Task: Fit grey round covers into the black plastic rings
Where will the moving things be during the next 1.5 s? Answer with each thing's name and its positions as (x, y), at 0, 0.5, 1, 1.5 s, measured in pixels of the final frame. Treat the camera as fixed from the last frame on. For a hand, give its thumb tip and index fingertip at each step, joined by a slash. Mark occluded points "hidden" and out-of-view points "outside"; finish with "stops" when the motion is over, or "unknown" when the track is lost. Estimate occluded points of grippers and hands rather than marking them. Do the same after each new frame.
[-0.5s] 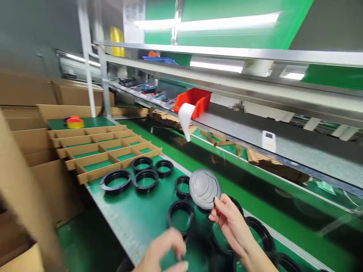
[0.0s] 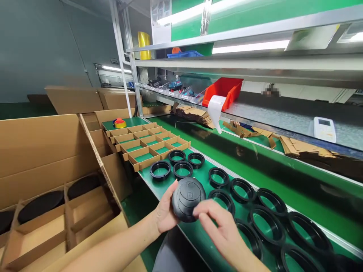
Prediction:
grey round vent cover: (188, 199) (186, 209) (189, 207) (219, 236)
left hand: (178, 181)/(194, 187) (176, 188)/(191, 192) (181, 184)/(195, 188) (213, 208)/(225, 223)
right hand: (196, 216)/(191, 222) (200, 198)/(187, 198) (213, 202)/(201, 193) (208, 268)/(220, 212)

